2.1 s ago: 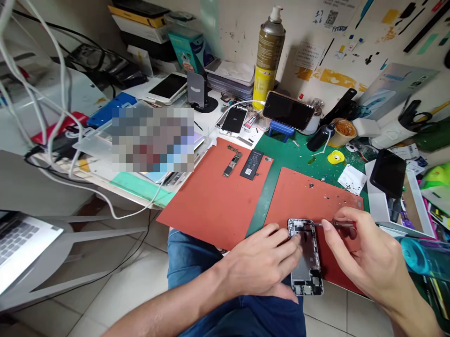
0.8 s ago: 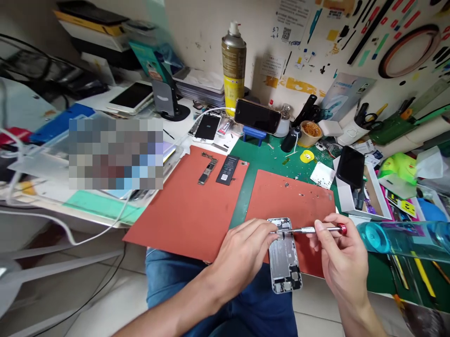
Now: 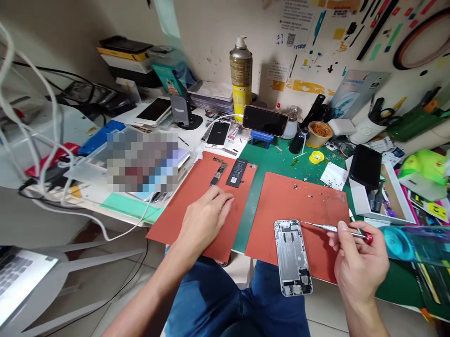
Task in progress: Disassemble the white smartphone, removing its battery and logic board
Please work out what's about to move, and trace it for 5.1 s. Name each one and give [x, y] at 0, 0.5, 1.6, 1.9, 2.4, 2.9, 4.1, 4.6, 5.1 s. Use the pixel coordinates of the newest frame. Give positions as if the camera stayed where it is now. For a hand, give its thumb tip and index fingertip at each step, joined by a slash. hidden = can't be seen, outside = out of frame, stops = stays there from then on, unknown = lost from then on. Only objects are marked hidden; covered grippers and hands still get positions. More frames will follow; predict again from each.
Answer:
silver screwdriver with red cap: [337, 229] [340, 231] [335, 228] [339, 229] [327, 226] [324, 225] [313, 219] stops
left hand: [230, 199]/[233, 200] [225, 198]/[227, 199] [238, 197]/[239, 196] [231, 206]/[237, 200] [295, 304]/[295, 267] [295, 298]/[295, 267] [295, 299]/[294, 268] [297, 306]/[295, 267] [296, 303]/[295, 266]
right hand: [339, 225]/[351, 226] [339, 225]/[352, 225] [338, 223]/[350, 224] [339, 225]/[351, 226] [323, 222]/[329, 219] [319, 220]/[324, 217] [308, 220]/[307, 215] stops

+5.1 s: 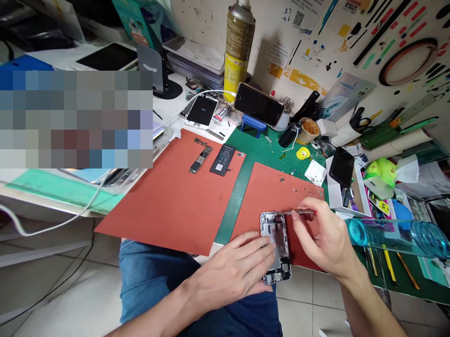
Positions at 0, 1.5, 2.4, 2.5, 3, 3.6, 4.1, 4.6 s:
silver screwdriver with red cap: [300, 213] [307, 225] stops
left hand: [276, 291]/[277, 257] [270, 224]/[274, 227] [252, 168]/[254, 172] [238, 166]/[240, 169] [224, 183]/[222, 190] [259, 180]/[255, 186] [263, 176]/[257, 179] [263, 187]/[262, 185]
right hand: [296, 215]/[297, 208] [315, 219]/[320, 217] [317, 221]/[324, 219] [317, 221]/[325, 219] [312, 220]/[322, 218] [313, 219]/[319, 217] stops

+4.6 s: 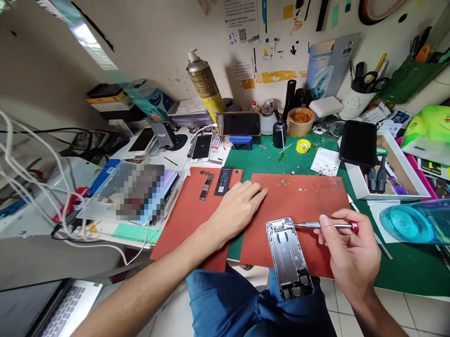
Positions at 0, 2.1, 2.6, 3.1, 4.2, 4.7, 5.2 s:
silver screwdriver with red cap: [326, 226] [343, 239] stops
metal tweezers: hidden hidden hidden outside hidden hidden [370, 249]
right hand: [321, 218]/[332, 216] [426, 268]/[416, 274] outside unknown

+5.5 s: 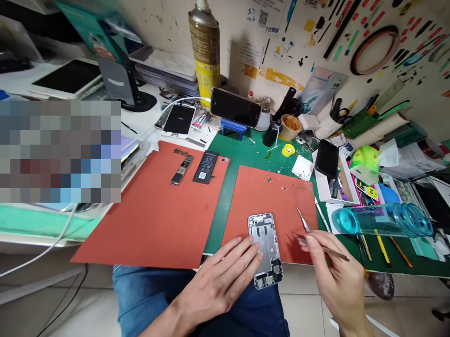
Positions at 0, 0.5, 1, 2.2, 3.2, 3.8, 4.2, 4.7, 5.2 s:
metal tweezers: [321, 246] [295, 264] [289, 264] [285, 264] [286, 264] [286, 263] [285, 262] [279, 255] [269, 250]
right hand: [313, 245]/[305, 242] [282, 250]/[276, 240] [282, 253]/[274, 243] [282, 251]/[273, 245] [281, 251]/[271, 243] [281, 250]/[272, 243] [282, 251]/[270, 242] [281, 261]/[269, 251] [278, 282]/[263, 269]

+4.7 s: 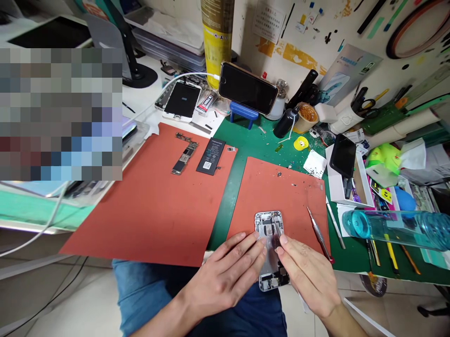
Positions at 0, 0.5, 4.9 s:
metal tweezers: [288, 257] [278, 252] hidden
left hand: [256, 268]/[267, 253] [243, 271]/[262, 258] [23, 306]/[84, 287]
right hand: [291, 265]/[277, 253] [288, 288]/[271, 272] unknown

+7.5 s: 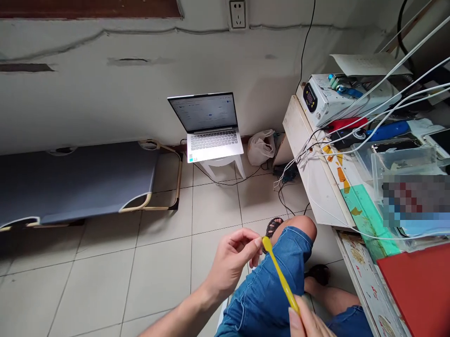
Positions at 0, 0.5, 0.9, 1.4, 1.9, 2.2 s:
yellow toothbrush: hidden hidden hidden [310, 252] [321, 262] [318, 268]
tiny metal phone part: [262, 241] [266, 238] [273, 245] [295, 273] [295, 266] [297, 266]
left hand: [263, 238]/[261, 247] [264, 237]/[262, 245] [273, 246]/[270, 256] [282, 283]/[295, 280] [284, 267]/[295, 267] [296, 271]/[301, 268]

